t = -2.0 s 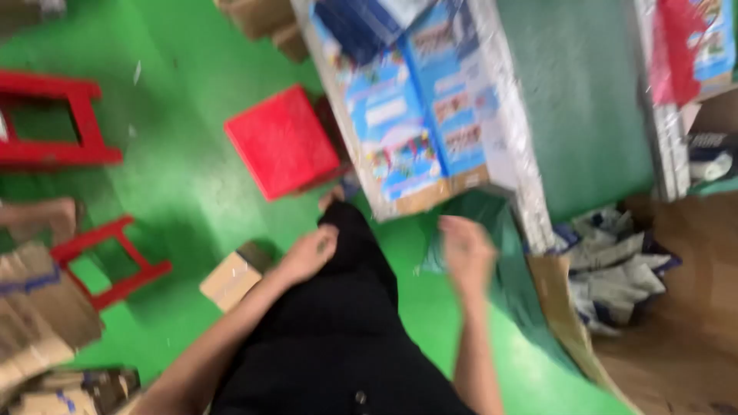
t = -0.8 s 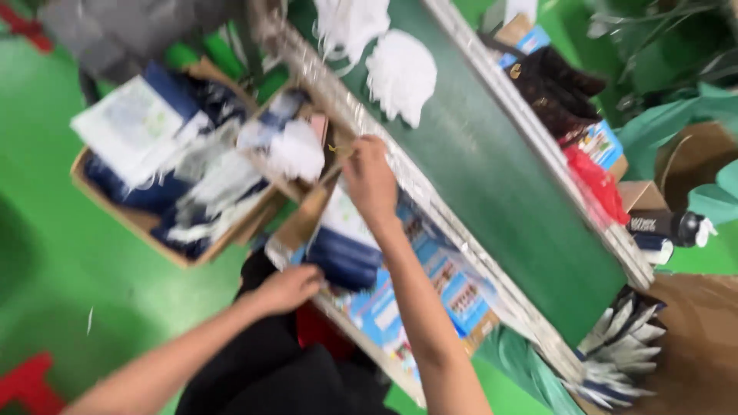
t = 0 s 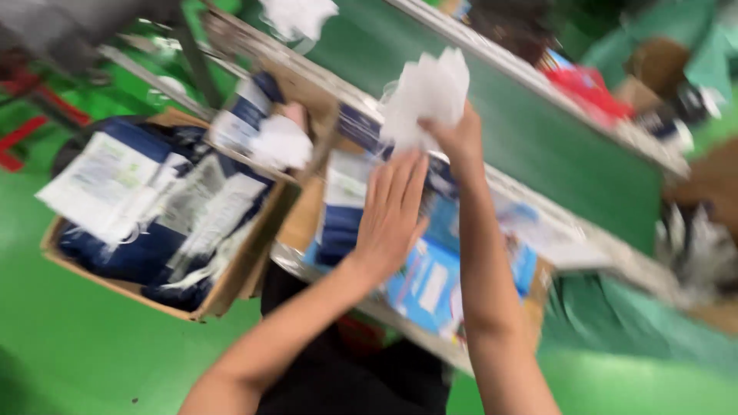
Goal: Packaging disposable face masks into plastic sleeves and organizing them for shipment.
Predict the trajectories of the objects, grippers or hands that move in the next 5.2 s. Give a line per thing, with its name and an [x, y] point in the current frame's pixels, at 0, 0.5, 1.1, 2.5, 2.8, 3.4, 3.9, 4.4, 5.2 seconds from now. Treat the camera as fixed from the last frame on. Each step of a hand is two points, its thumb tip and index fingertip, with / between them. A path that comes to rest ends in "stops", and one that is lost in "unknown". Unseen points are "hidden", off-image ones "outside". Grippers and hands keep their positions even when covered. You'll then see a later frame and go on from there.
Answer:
stack of white face masks: [427, 98] [483, 297] [471, 304] [416, 281] [401, 280] [423, 324] [431, 342] [419, 327] hidden
blue and white plastic mask sleeve: [344, 190] [344, 190] [344, 190] [369, 200] [362, 216] [387, 260] [431, 260] [436, 269] [467, 290]
left hand: [426, 222]/[421, 161] [461, 306]/[470, 272] [467, 301]/[463, 272] [371, 237]/[376, 231] [385, 267]/[386, 261] [413, 316]/[417, 311] [413, 315]/[403, 287] [419, 310]/[423, 299] [434, 348]/[426, 314]
right hand: [422, 122]/[434, 96] [468, 313]/[516, 280] [505, 332]/[537, 295] [438, 264]/[433, 259] [414, 259]/[426, 234] [439, 303]/[434, 290] [460, 305]/[470, 286] [439, 311]/[433, 301] [494, 328]/[491, 306]

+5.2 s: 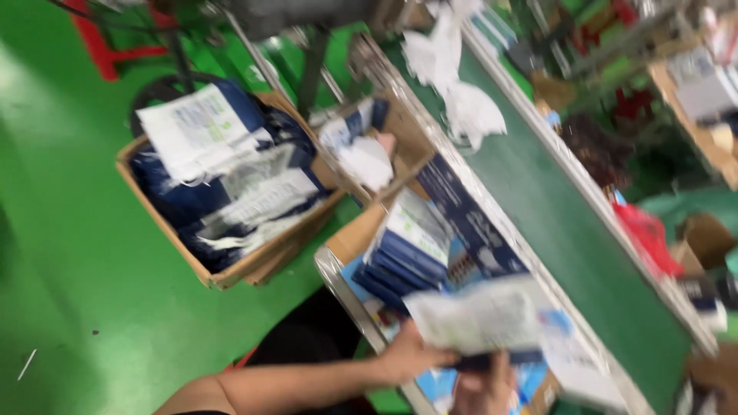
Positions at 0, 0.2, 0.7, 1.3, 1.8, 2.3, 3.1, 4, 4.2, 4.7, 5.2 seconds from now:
stack of white face masks: [473, 113] [473, 113] [473, 113] [473, 113] [473, 113] [489, 97] [511, 334] [550, 357] [522, 319] [449, 265] [451, 296]
blue and white plastic mask sleeve: [479, 320] [468, 325] [434, 352] [502, 324] hidden hidden hidden hidden hidden hidden hidden
blue and white plastic mask sleeve: [413, 236] [413, 236] [413, 236] [413, 236] [413, 236] [413, 236] [413, 236] [413, 236] [418, 218] [426, 213] [454, 245]
left hand: [450, 336]/[451, 306] [443, 325]/[438, 271] [430, 319]/[411, 318] [445, 284]/[448, 260] [398, 228]/[396, 194] [456, 205]/[467, 165] [462, 352]/[502, 313] [456, 282]/[474, 272] [418, 243]/[420, 237] [434, 249]/[438, 242] [442, 256]/[441, 243]

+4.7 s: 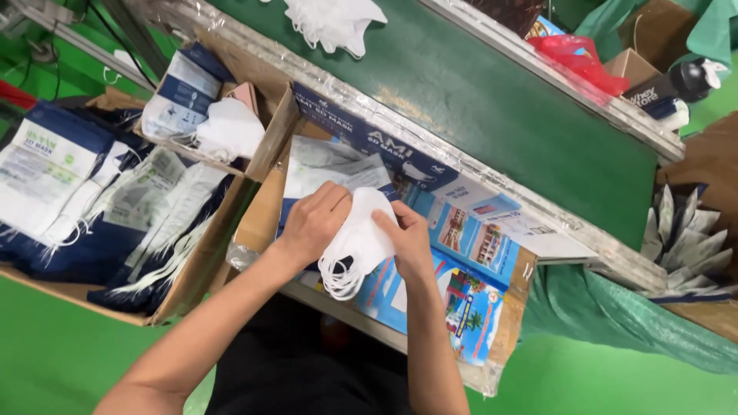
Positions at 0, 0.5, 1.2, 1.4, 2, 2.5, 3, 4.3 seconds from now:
stack of white face masks: [360, 236] [369, 265] [407, 261] hidden hidden hidden hidden hidden
blue and white plastic mask sleeve: [329, 171] [376, 183] [424, 197] [439, 198] [413, 171] [415, 252] [441, 242] hidden
blue and white plastic mask sleeve: hidden [305, 182] [305, 182] [305, 182] [305, 182] [305, 182] [305, 182] [311, 162]
left hand: [349, 212]/[347, 204] [359, 218]/[354, 201] [402, 243]/[406, 225] [420, 253]/[424, 237] [388, 240]/[389, 222] [368, 274]/[364, 261] [359, 256]/[348, 258] [302, 184]/[275, 158]
right hand: [376, 214]/[382, 205] [401, 222]/[410, 205] [426, 259]/[426, 247] [450, 237]/[451, 225] [439, 242]/[437, 219] [421, 245]/[422, 232] [468, 235]/[469, 232] [359, 167]/[366, 150]

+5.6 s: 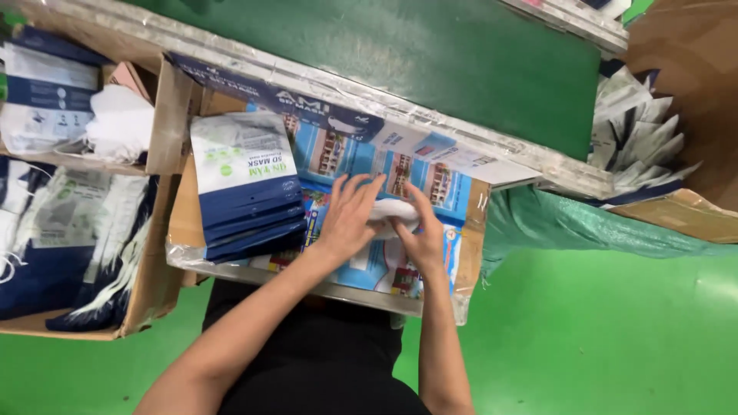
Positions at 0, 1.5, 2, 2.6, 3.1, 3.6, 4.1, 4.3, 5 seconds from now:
stack of white face masks: [392, 210] [270, 221] [300, 221] hidden hidden hidden hidden hidden hidden
blue and white plastic mask sleeve: [244, 161] [227, 149] [237, 144] [290, 161] [211, 135] [302, 224] [323, 235] [330, 232] [598, 49]
left hand: [381, 222]/[386, 175] [257, 191]/[250, 188] [261, 210]/[257, 201] [300, 205]/[301, 187] [281, 193]/[282, 185] [299, 225]/[294, 203] [302, 217]/[298, 213] [325, 226]/[321, 216] [231, 207]/[215, 171]
right hand: [390, 220]/[411, 181] [300, 191]/[303, 174] [319, 179]/[328, 161] [343, 184]/[343, 171] [338, 198]/[329, 187] [352, 219]/[352, 202] [370, 212]/[373, 205] [362, 218]/[364, 206] outside

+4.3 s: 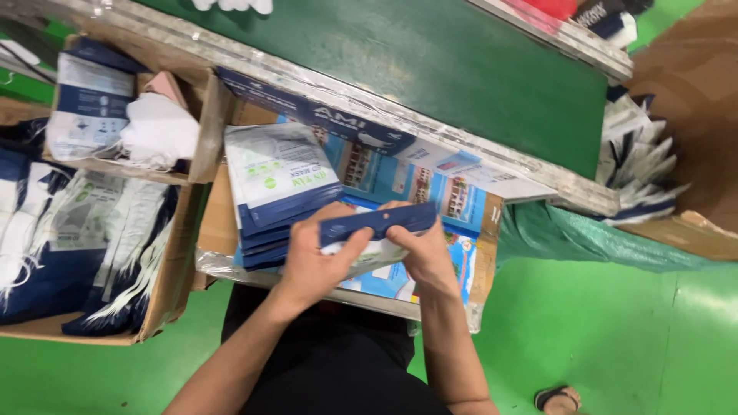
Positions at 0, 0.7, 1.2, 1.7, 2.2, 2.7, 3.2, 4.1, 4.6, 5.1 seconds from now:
stack of white face masks: [231, 5] outside [373, 139] [419, 242] [481, 248] [320, 226] [334, 261] hidden hidden hidden
blue and white plastic mask sleeve: [375, 236] [621, 85] hidden hidden hidden hidden hidden hidden hidden hidden
blue and white plastic mask sleeve: [280, 173] [280, 173] [280, 173] [280, 173] [279, 175] [268, 177] [320, 175] [306, 182] [336, 253] [358, 257]
left hand: [365, 232]/[360, 223] [276, 213]/[263, 178] [352, 160]/[357, 116] [403, 258]/[415, 209] [326, 217]/[323, 210] [302, 220]/[298, 211] [296, 228]/[271, 204] [308, 216]/[305, 200] [334, 259]/[327, 230] [325, 242]/[320, 252]
right hand: [395, 226]/[395, 216] outside [381, 164]/[392, 115] [400, 256]/[437, 209] [449, 230]/[453, 214] [340, 203]/[342, 188] [357, 211]/[363, 192] [341, 233]/[343, 203] [366, 250]/[365, 239] [410, 231]/[410, 229]

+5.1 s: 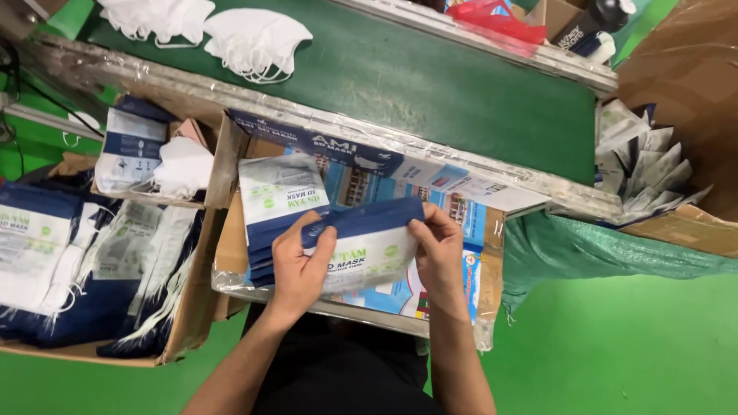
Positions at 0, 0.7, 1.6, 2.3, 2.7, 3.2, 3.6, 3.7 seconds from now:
stack of white face masks: [256, 41] [256, 41] [256, 41] [381, 181] [426, 231] [443, 232] [330, 236] [301, 231]
blue and white plastic mask sleeve: [363, 244] [397, 232] [476, 81] hidden hidden hidden hidden hidden
left hand: [332, 231]/[329, 242] [366, 232]/[361, 225] [296, 189]/[296, 175] [382, 195]/[395, 166] [417, 264]/[421, 207] [362, 224]/[365, 202] [301, 219]/[300, 213] [303, 219]/[302, 210]
right hand: [411, 222]/[411, 220] [422, 219]/[423, 212] [304, 1]/outside [428, 204]/[438, 166] [409, 257]/[437, 215] [459, 246]/[459, 232] [370, 213]/[368, 205] [341, 213]/[343, 201]

